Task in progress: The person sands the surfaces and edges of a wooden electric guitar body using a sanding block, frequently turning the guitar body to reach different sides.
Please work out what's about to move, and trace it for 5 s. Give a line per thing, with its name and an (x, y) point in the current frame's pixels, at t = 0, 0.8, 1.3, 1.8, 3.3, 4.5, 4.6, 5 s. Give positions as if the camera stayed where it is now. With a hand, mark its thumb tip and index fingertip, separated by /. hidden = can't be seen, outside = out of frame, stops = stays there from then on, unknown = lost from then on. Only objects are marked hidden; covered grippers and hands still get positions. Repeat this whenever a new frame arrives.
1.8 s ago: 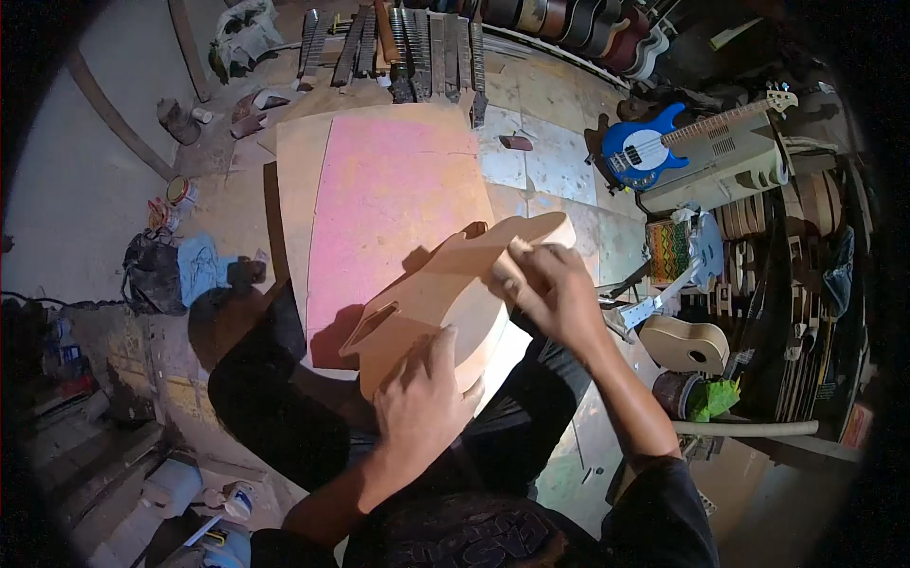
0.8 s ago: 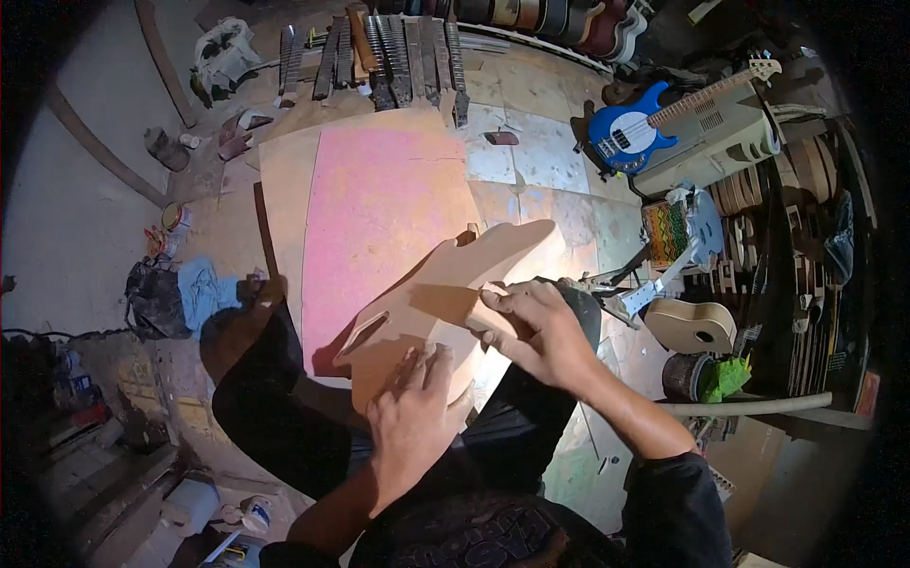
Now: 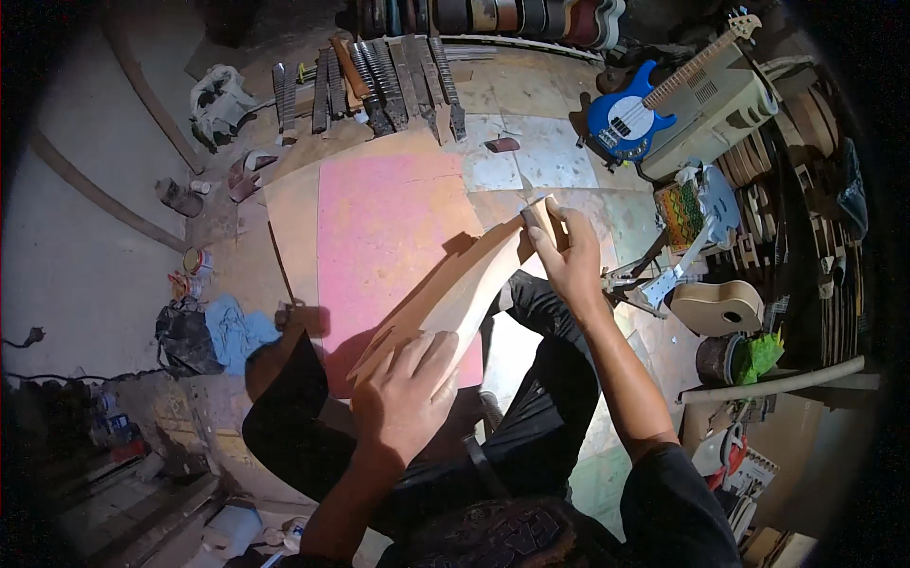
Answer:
wooden electric guitar body: (448, 302) (437, 294) (414, 279) (393, 296) (425, 314) (422, 336) (408, 331) (403, 321)
sanding block with sandpaper: (542, 223) (540, 216) (536, 261) (508, 301) (492, 263) (491, 270) (479, 262) (477, 252)
left hand: (447, 373)/(450, 338) (512, 255)/(502, 204) (463, 218)/(454, 177) (322, 198)/(280, 180) (430, 349)/(394, 294) (421, 394)/(385, 333) (400, 392)/(361, 324) (395, 380)/(347, 320)
right hand: (535, 232)/(549, 206) (542, 218)/(546, 202) (549, 248)/(534, 238) (503, 301)/(512, 279) (469, 276)/(481, 256) (483, 271)/(496, 252) (471, 266)/(486, 243) (463, 261)/(474, 243)

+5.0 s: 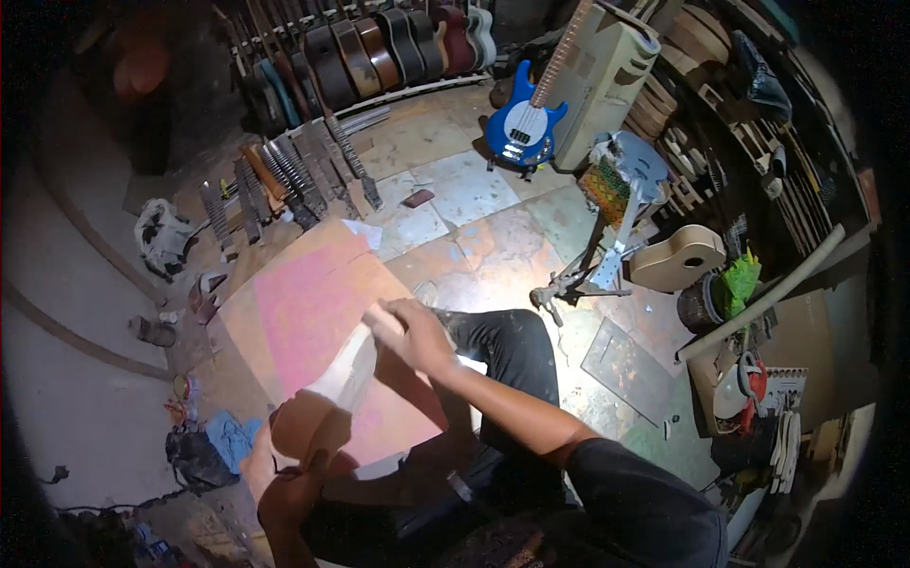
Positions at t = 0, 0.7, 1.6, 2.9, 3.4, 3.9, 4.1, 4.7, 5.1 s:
wooden electric guitar body: (324, 400) (316, 410) (305, 405) (314, 399) (305, 398) (315, 396) (309, 408) (308, 415) (298, 402)
sanding block with sandpaper: (384, 319) (366, 343) (343, 373) (354, 362) (343, 367) (370, 304) (351, 362) (360, 337) (355, 327)
left hand: (327, 447)/(286, 411) (329, 463)/(289, 418) (317, 447)/(272, 409) (332, 429)/(306, 419) (325, 425)/(294, 411) (326, 449)/(279, 412) (325, 460)/(282, 423) (324, 469)/(279, 431) (309, 458)/(266, 422)
right hand: (373, 332)/(380, 312) (367, 345)/(373, 321) (339, 370)/(342, 343) (341, 374)/(348, 346) (335, 377)/(341, 350) (354, 324)/(362, 304) (346, 362)/(349, 337) (356, 346)/(358, 322) (339, 343)/(349, 324)

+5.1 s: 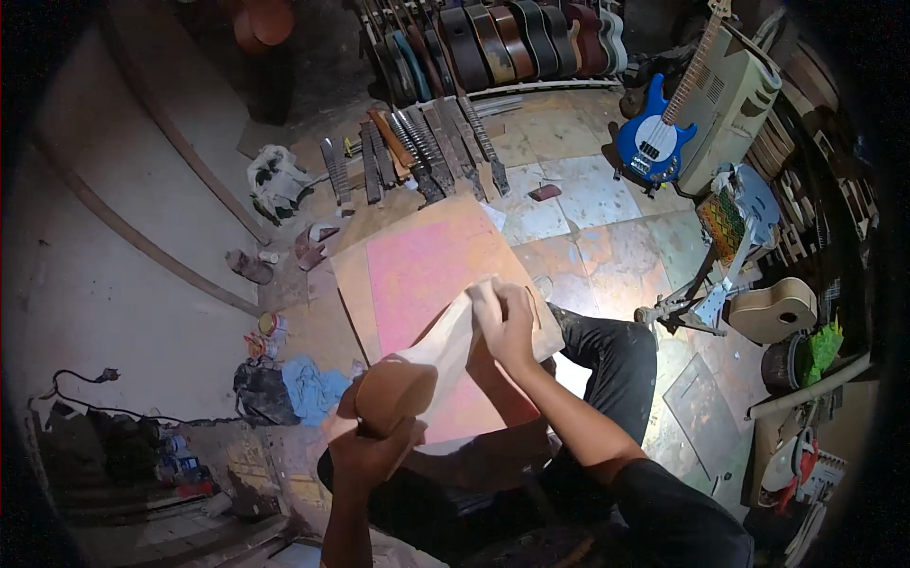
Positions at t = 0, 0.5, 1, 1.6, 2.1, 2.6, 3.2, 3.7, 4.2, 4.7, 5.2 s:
wooden electric guitar body: (419, 362) (400, 374) (416, 371) (435, 374) (437, 388) (444, 396) (449, 389) (450, 393) (456, 390) (444, 379) (426, 382)
sanding block with sandpaper: (486, 302) (443, 347) (480, 298) (503, 298) (482, 355) (497, 324) (503, 317) (498, 332) (496, 340) (506, 302) (461, 349)
left hand: (415, 420)/(377, 375) (395, 423)/(357, 384) (398, 430)/(370, 402) (412, 453)/(378, 419) (429, 467)/(398, 421) (437, 469)/(404, 426) (442, 468)/(408, 423) (440, 472)/(405, 430) (452, 466)/(423, 417) (432, 455)/(395, 415) (416, 448)/(380, 416)
right hand: (466, 315)/(480, 298) (445, 332)/(453, 311) (466, 307)/(478, 290) (486, 313)/(494, 295) (479, 354)/(488, 327) (487, 340)/(494, 323) (491, 333)/(502, 309) (490, 338)/(498, 315) (497, 335)/(506, 312) (486, 317)/(498, 301) (467, 335)/(475, 312)

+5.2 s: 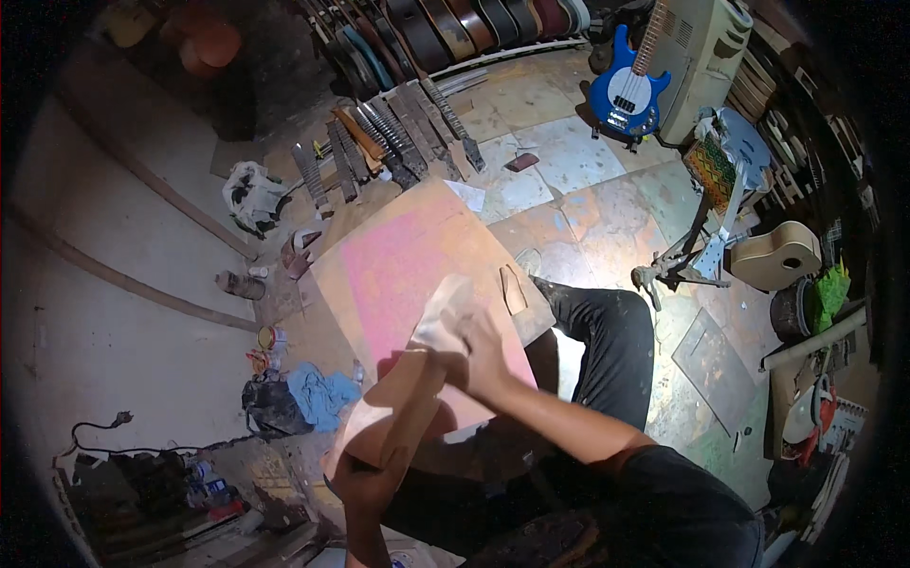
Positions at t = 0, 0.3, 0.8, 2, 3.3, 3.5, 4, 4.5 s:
wooden electric guitar body: (409, 381) (404, 374) (410, 383) (419, 375) (424, 389) (428, 388) (410, 377) (397, 378)
sanding block with sandpaper: (445, 341) (434, 387) (443, 375) (462, 312) (448, 362) (456, 302) (461, 315) (427, 342)
left hand: (406, 449)/(369, 419) (413, 444)/(378, 412) (426, 436)/(387, 393) (423, 442)/(385, 395) (445, 474)/(406, 433) (439, 466)/(404, 426) (412, 450)/(371, 411) (392, 446)/(365, 427)
right hand: (450, 326)/(455, 301) (428, 391)/(440, 352) (435, 381)/(448, 344) (459, 325)/(472, 305) (463, 355)/(456, 322) (462, 324)/(459, 296) (465, 317)/(472, 293) (431, 337)/(439, 309)

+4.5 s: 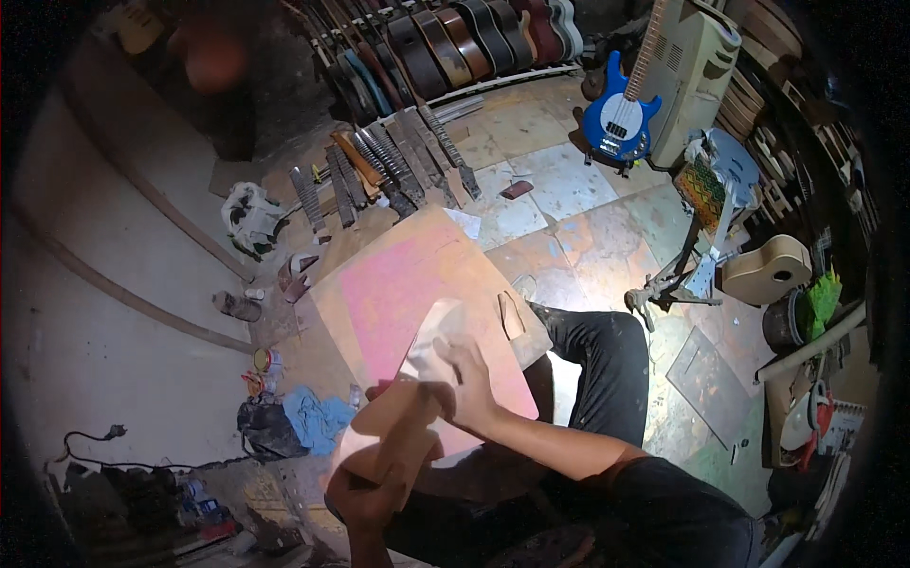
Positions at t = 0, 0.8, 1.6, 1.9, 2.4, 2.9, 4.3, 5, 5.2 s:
wooden electric guitar body: (402, 400) (386, 391) (388, 390) (390, 397) (374, 381) (371, 377) (386, 395) (399, 392) (396, 396)
sanding block with sandpaper: (434, 365) (491, 340) (507, 347) hidden hidden hidden hidden (484, 342) (485, 340)
left hand: (398, 467)/(370, 448) (348, 438)/(314, 408) (361, 427)/(324, 393) (358, 436)/(326, 399) (361, 379)/(260, 380) (329, 370)/(257, 366) (358, 411)/(306, 389) (358, 421)/(312, 412) (375, 423)/(315, 417)
right hand: (435, 360)/(442, 333) (468, 351)/(478, 328) (379, 446)/(364, 367) (437, 337)/(443, 296) (448, 385)/(463, 357) (442, 382)/(457, 355) (443, 371)/(450, 335) (475, 363)/(489, 337) (483, 355)/(493, 336)

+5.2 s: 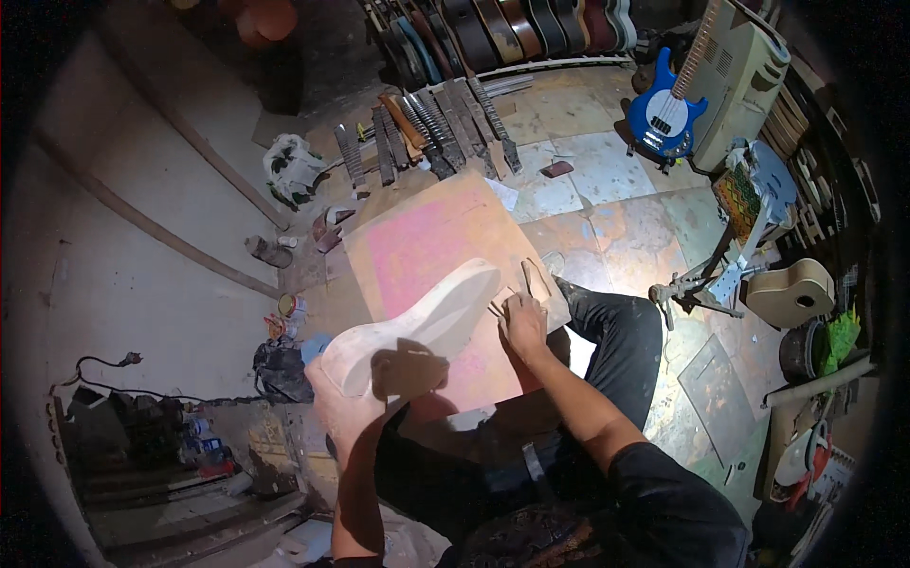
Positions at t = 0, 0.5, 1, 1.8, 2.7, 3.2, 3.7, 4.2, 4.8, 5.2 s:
wooden electric guitar body: (409, 338) (409, 343) (421, 341) (439, 342) (436, 324) (423, 329) (428, 336) (426, 349) (443, 363) (457, 385)
sanding block with sandpaper: (503, 304) (496, 337) (465, 324) (481, 320) (472, 288) (456, 326) (487, 270) (469, 315) (480, 307) (511, 298)
left hand: (386, 360)/(329, 349) (403, 377)/(350, 356) (434, 382)/(398, 371) (462, 369)/(419, 350) (456, 342)/(417, 330) (436, 363)/(401, 350) (425, 385)/(384, 364) (435, 408)/(392, 379) (445, 431)/(412, 399) (462, 457)/(456, 427)
right hand: (500, 320)/(512, 302) (494, 347)/(501, 304) (453, 337)/(472, 300) (474, 331)/(479, 297) (462, 307)/(475, 272) (453, 332)/(464, 298) (474, 291)/(480, 264) (474, 323)/(476, 287) (483, 321)/(478, 289) (516, 329)/(513, 300)

